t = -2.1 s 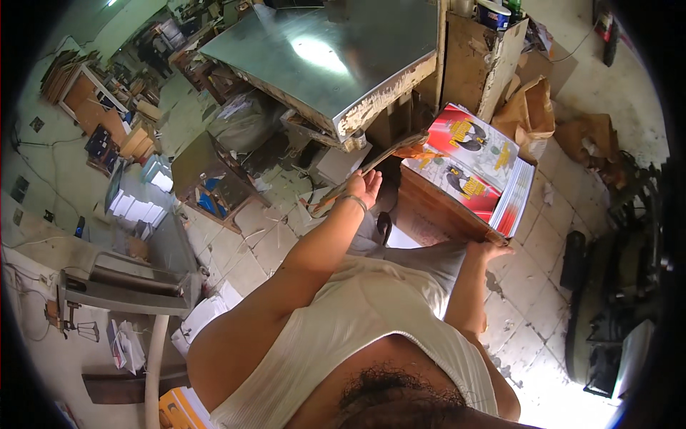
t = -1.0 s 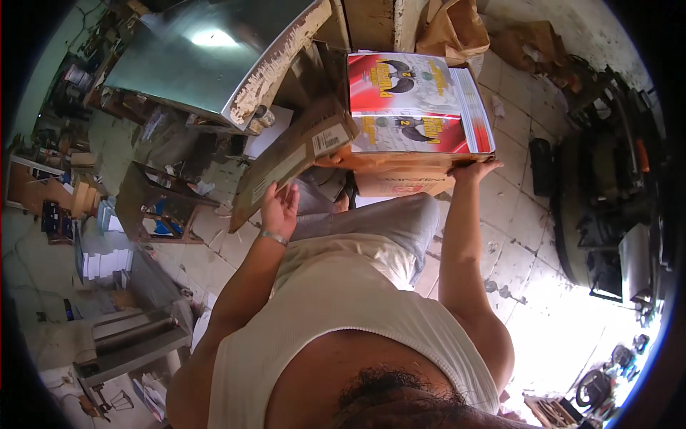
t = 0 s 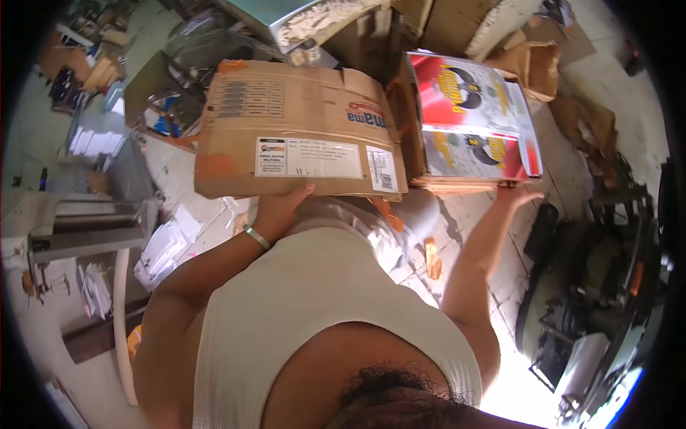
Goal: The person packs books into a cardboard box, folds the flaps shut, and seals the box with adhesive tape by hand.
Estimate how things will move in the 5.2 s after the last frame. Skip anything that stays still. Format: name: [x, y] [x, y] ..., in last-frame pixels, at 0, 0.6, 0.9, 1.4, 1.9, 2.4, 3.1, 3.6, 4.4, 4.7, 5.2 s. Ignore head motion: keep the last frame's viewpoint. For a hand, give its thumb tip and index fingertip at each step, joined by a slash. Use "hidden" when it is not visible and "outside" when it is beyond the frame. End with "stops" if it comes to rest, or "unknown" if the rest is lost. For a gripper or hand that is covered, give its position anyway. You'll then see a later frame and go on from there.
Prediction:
cardboard box lid with orange tape and white label: [298, 129] [312, 139] [391, 105] [482, 94] [499, 104] [498, 114] [481, 113] [471, 114] [470, 123] [491, 119] [481, 124]
left hand: [310, 187]/[307, 175] [353, 220]/[357, 187] [385, 250]/[397, 218] [399, 120]/[401, 121] [428, 125]/[426, 115] [421, 126]/[413, 101] [414, 126]/[405, 100] [410, 125]/[402, 101] [485, 187]/[520, 149] [494, 175]/[529, 160] [489, 182]/[515, 172]
right hand: [542, 197]/[530, 165] [349, 219]/[351, 183] [399, 211]/[410, 191] [505, 137]/[509, 128] [528, 149]/[537, 144] [586, 152]/[576, 141] [550, 133]/[551, 133] [540, 136]/[538, 141] [551, 149]/[548, 152] [555, 133]/[555, 136] [541, 148]/[537, 150]

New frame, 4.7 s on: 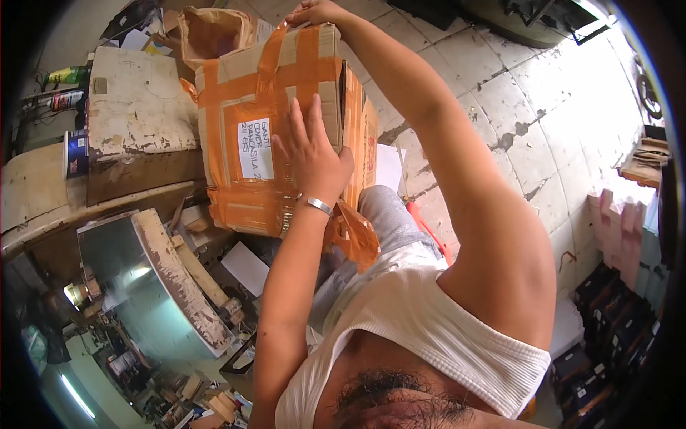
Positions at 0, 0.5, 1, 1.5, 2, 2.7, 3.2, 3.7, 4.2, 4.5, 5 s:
cardboard box lid with orange tape and white label: [272, 139] [282, 143] [284, 154] [291, 153] [292, 155] [289, 155] [288, 156] [289, 159] [293, 150] [295, 158] [295, 161]
left hand: [338, 146]/[314, 99] [349, 144]/[334, 107] [314, 76]/[303, 60] [318, 48]/[304, 66] [321, 47]/[307, 64] [320, 46]/[306, 62] [316, 47]/[304, 61] [317, 48]/[304, 63] [339, 97]/[330, 102] [378, 235]/[367, 228] [367, 239]/[356, 239]
right hand: [282, 23]/[287, 20] [308, 37]/[312, 39] [313, 61]/[313, 64] [357, 46]/[358, 41] [372, 255]/[361, 233] [368, 229]/[359, 228] [385, 207]/[374, 217] [391, 198]/[379, 188] [390, 210]/[386, 195] [383, 208]/[377, 193] [362, 222]/[357, 190]

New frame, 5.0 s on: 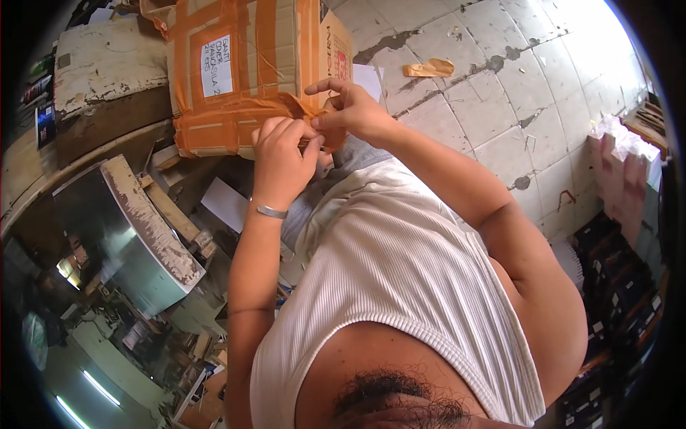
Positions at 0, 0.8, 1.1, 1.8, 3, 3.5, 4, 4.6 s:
cardboard box lid with orange tape and white label: [236, 66] [240, 73] [243, 67] [231, 69] [234, 68] [231, 67] [243, 56] [247, 46]
left hand: [322, 138]/[309, 139] [304, 149]/[291, 124] [208, 82]/[182, 75] [176, 105]/[174, 109] outside outside [221, 9]/[196, 6] [187, 92]/[198, 105]
right hand: [317, 122]/[311, 91] [329, 124]/[316, 90] [334, 101]/[311, 66] [318, 81]/[303, 57] [324, 74]/[322, 86] [310, 65]/[307, 80] [336, 81]/[339, 86] [342, 60]/[343, 52]

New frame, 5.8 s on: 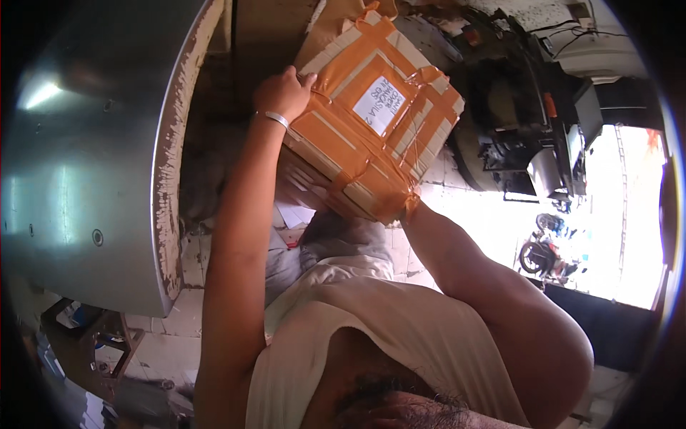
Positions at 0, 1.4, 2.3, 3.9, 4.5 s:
cardboard box lid with orange tape and white label: [373, 118] [375, 101] hidden [373, 110] [364, 113]
left hand: [318, 73]/[297, 79] [366, 134]/[370, 96] unknown
right hand: [393, 172]/[397, 174] [378, 159]/[362, 164] [393, 148]/[387, 150] [431, 78]/[419, 78] [402, 178]/[390, 182]

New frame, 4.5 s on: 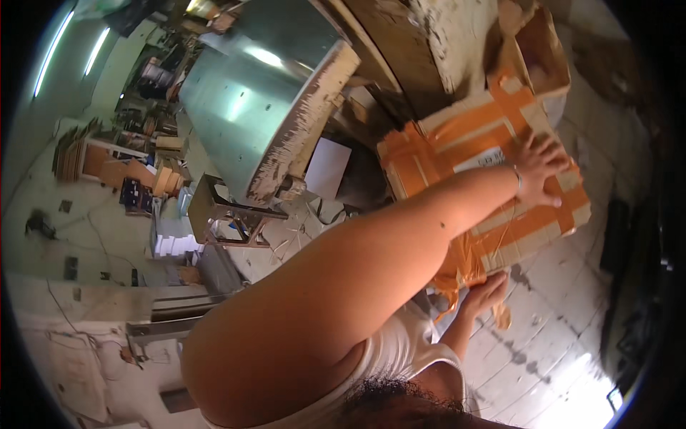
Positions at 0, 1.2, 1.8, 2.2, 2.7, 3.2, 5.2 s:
right hand: [501, 275]/[491, 273] [512, 261]/[521, 262] [502, 250]/[515, 251] [495, 231]/[509, 229] [430, 285]/[442, 277] [440, 291]/[439, 292] [437, 256]/[449, 263]

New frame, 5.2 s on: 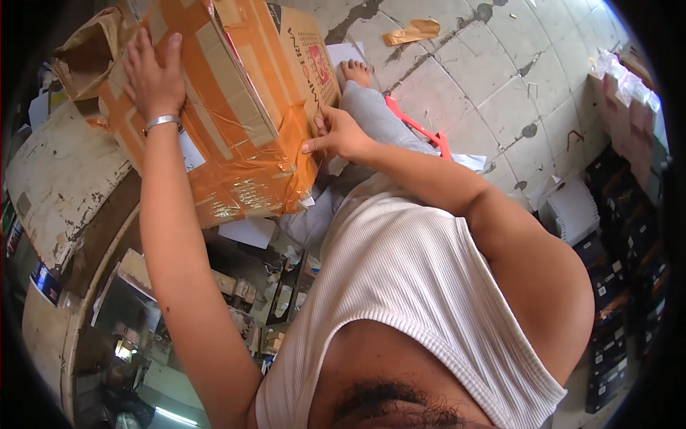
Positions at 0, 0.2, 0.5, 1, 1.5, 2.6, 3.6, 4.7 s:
cardboard box lid with orange tape and white label: [204, 120] [203, 120] [202, 119] [214, 103] [216, 101] [236, 96] [222, 104] [218, 112]
left hand: [180, 37]/[141, 30] [183, 33]/[146, 25] [196, 24]/[143, 27] [195, 11]/[154, 15] [195, 12]/[155, 17] [201, 12]/[154, 17] [190, 14]/[146, 23] [176, 20]/[124, 23]
right hand: [303, 152]/[320, 129] [310, 147]/[323, 143] [313, 147]/[306, 134] [94, 90]/[93, 72] [98, 112]/[96, 107] [175, 57]/[176, 53] [143, 148]/[146, 100] [165, 29]/[176, 21]

